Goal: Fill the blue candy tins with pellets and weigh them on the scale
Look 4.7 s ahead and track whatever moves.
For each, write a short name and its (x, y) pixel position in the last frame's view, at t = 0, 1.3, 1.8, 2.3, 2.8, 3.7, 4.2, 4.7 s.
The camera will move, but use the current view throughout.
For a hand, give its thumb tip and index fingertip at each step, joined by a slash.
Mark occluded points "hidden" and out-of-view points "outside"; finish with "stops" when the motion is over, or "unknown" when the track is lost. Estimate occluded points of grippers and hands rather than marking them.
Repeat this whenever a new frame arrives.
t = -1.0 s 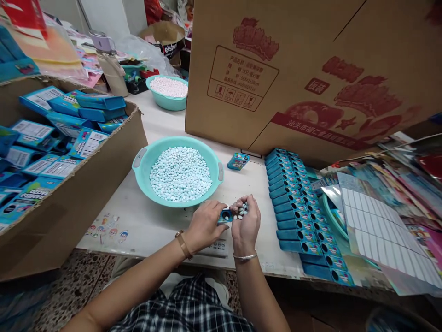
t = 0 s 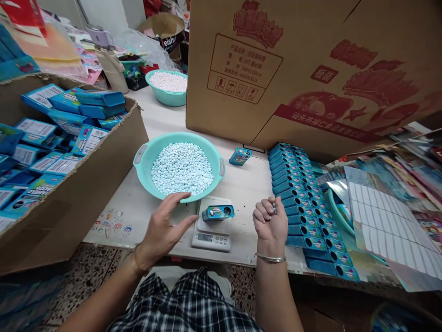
blue candy tin: (218, 212) (229, 209) (246, 166) (236, 162) stops
blue candy tin: hidden hidden hidden hidden hidden (129, 177) (228, 240) (164, 225)
blue candy tin: hidden hidden hidden hidden hidden (119, 197) (181, 251) (150, 242)
left hand: (196, 215)/(192, 195) (235, 213)/(234, 206) (249, 173)/(251, 168) (209, 136)/(209, 106) (76, 122)/(79, 85) (105, 206)/(118, 211) (180, 278)/(176, 195) (145, 222)/(159, 199)
right hand: (277, 194)/(273, 202) (272, 204)/(262, 212) (280, 210)/(269, 217) (225, 165)/(221, 173) (169, 153)/(170, 156) (135, 178)/(142, 139) (199, 283)/(253, 220) (151, 200)/(143, 173)

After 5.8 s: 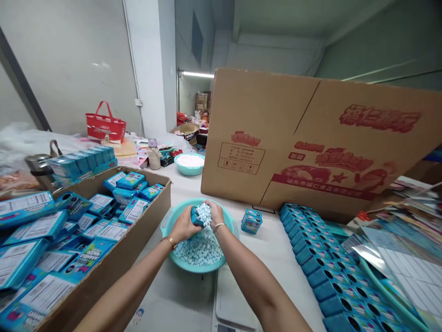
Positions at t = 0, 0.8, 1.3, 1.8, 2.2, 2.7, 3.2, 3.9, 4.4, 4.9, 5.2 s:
blue candy tin: (200, 213) (201, 214) (200, 215) (197, 217) (191, 240) (198, 212) (200, 217) (198, 218) (198, 220) (201, 218) (208, 221)
blue candy tin: (198, 219) (200, 222) (198, 222) (194, 225) (184, 244) (196, 219) (198, 223) (197, 227) (196, 229) (201, 228) (209, 234)
left hand: (199, 228)/(197, 212) (200, 226)/(197, 211) (201, 226)/(198, 213) (199, 226)/(196, 212) (199, 242)/(197, 231) (199, 224)/(194, 207) (200, 229)/(198, 211) (204, 232)/(198, 214) (204, 235)/(200, 214) (212, 236)/(206, 213) (220, 242)/(213, 217)
right hand: (206, 201)/(205, 204) (203, 201)/(203, 204) (204, 203)/(203, 205) (202, 205)/(201, 203) (209, 225)/(213, 226) (205, 202)/(206, 203) (203, 207)/(203, 208) (207, 201)/(200, 208) (201, 205)/(196, 212) (206, 213)/(200, 210) (221, 215)/(212, 208)

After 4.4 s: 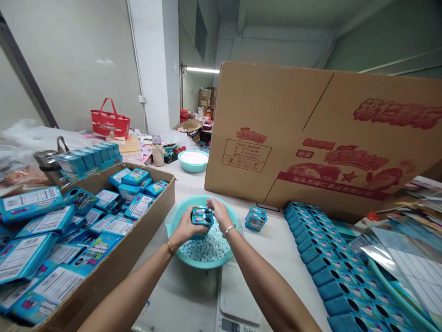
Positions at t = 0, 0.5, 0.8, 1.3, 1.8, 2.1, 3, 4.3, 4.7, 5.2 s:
blue candy tin: (202, 213) (206, 211) (214, 214) (243, 275) stops
blue candy tin: (201, 221) (207, 221) (215, 227) (242, 293) (188, 302) (165, 284) stops
left hand: (209, 227)/(205, 207) (217, 229)/(211, 207) (226, 235)/(218, 210) (250, 310)/(245, 277) (193, 309)/(191, 289) (172, 289)/(168, 275) (241, 295)/(236, 259) (245, 280)/(240, 256) (208, 276)/(206, 265) (211, 287)/(211, 278)
right hand: (206, 199)/(201, 205) (212, 206)/(205, 203) (227, 209)/(218, 201) (280, 257)/(270, 254) (224, 231)/(221, 224) (203, 247)/(204, 232) (238, 203)/(241, 211) (285, 250)/(288, 260) (288, 257)/(285, 265) (254, 263)/(251, 268)

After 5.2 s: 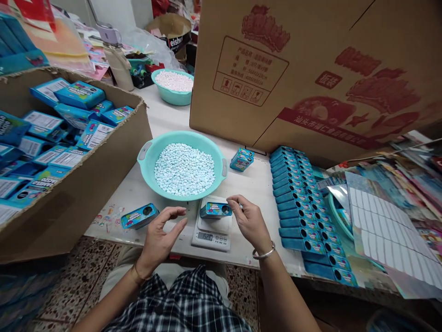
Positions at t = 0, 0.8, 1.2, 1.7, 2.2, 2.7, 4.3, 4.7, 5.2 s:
blue candy tin: (215, 210) (215, 210) (215, 210) (215, 210) (236, 189) (239, 167) stops
blue candy tin: (139, 217) (139, 217) (139, 217) (139, 217) (139, 217) (139, 217) (139, 217) (139, 217) (225, 208)
left hand: (185, 219)/(185, 212) (185, 219)/(184, 213) (183, 219)/(183, 212) (200, 214)/(197, 192) (237, 192)/(240, 187) (256, 153)/(259, 133) unknown
right hand: (231, 200)/(227, 204) (231, 196)/(231, 208) (242, 193)/(239, 204) (283, 215)/(286, 221) (280, 217)/(282, 222) (277, 217)/(281, 221) (270, 211)/(273, 213) (263, 206)/(266, 206) (254, 185)/(249, 188)

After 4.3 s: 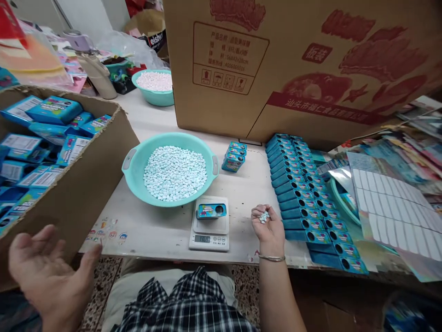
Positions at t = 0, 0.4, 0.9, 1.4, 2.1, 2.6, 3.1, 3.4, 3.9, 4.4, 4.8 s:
right hand: (265, 206)/(269, 208) (256, 203)/(260, 202) (240, 183)/(236, 187) (242, 184)/(239, 188) (256, 194)/(256, 198) (237, 191)/(232, 198) (258, 190)/(254, 198) (251, 195)/(242, 200) (215, 206)/(212, 193) (185, 179)/(190, 171) (178, 159)/(183, 167)

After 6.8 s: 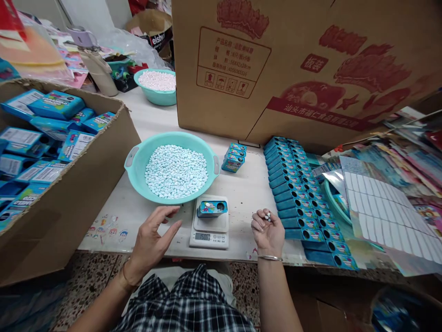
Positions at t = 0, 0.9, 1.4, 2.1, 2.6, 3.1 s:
left hand: (179, 221)/(180, 208) (222, 204)/(223, 205) (150, 215)/(150, 210) (151, 227)/(152, 222) (155, 226)/(156, 222) (158, 227)/(158, 223)
right hand: (268, 214)/(269, 215) (238, 195)/(233, 201) (248, 198)/(243, 198) (241, 196)/(236, 197) (244, 196)/(239, 199) (239, 195)/(236, 200)

